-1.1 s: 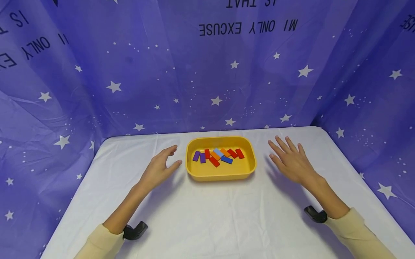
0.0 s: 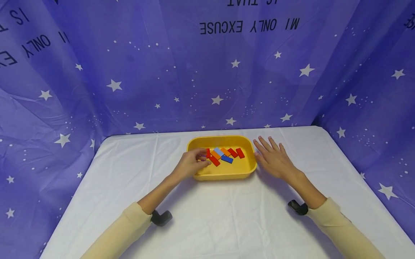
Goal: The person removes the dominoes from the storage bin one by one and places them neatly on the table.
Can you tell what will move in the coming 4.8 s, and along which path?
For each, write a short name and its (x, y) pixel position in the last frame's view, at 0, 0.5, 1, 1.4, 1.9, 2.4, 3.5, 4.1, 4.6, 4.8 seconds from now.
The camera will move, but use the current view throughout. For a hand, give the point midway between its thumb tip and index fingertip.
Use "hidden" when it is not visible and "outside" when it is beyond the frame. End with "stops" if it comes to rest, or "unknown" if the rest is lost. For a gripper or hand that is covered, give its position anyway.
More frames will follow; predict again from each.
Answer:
red domino: (215, 161) (215, 161) (215, 161) (216, 161) (217, 162) (217, 155) (194, 145) (175, 149) (163, 157) (159, 160)
left hand: (208, 157) (214, 159) (215, 160) (214, 160) (215, 163) (217, 157) (195, 145) (174, 150) (162, 157) (158, 160)

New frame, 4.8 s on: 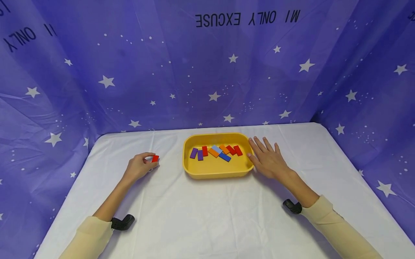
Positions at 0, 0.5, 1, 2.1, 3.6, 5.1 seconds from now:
left hand: (154, 159) (150, 160) (150, 160) (148, 159) (207, 151) (212, 155)

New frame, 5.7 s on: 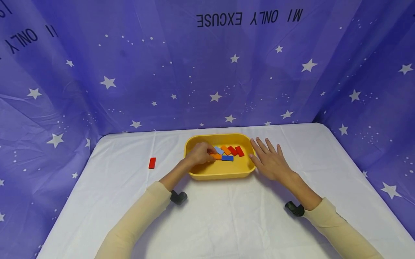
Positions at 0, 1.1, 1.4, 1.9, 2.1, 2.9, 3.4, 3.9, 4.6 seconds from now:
orange domino: (216, 156) (212, 146) (203, 145) (180, 146) (171, 148) (149, 158) (146, 159) stops
left hand: (215, 157) (213, 147) (204, 146) (180, 147) (170, 148) (148, 158) (144, 160) stops

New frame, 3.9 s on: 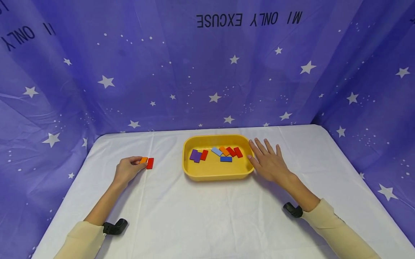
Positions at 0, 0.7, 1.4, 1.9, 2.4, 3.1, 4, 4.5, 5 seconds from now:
left hand: (142, 162) (141, 159) (171, 146) (200, 147) (212, 148) (213, 148) (215, 152) (216, 154) (217, 156)

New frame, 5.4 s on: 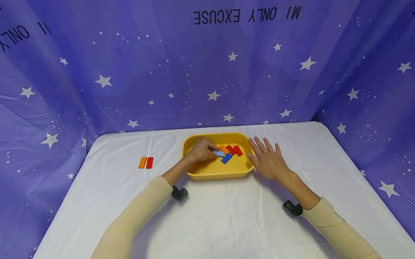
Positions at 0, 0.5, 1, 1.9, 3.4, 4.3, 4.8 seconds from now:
light blue domino: (219, 153) (216, 147) (214, 145) (188, 141) (137, 156) (136, 159) (136, 161)
left hand: (217, 154) (216, 149) (214, 146) (188, 141) (135, 156) (134, 161) (134, 161)

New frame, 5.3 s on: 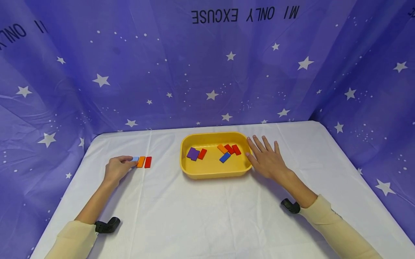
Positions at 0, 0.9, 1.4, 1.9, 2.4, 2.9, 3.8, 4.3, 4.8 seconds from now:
left hand: (132, 160) (170, 146) (196, 148) (210, 151) (218, 152) (222, 153) (226, 158) stops

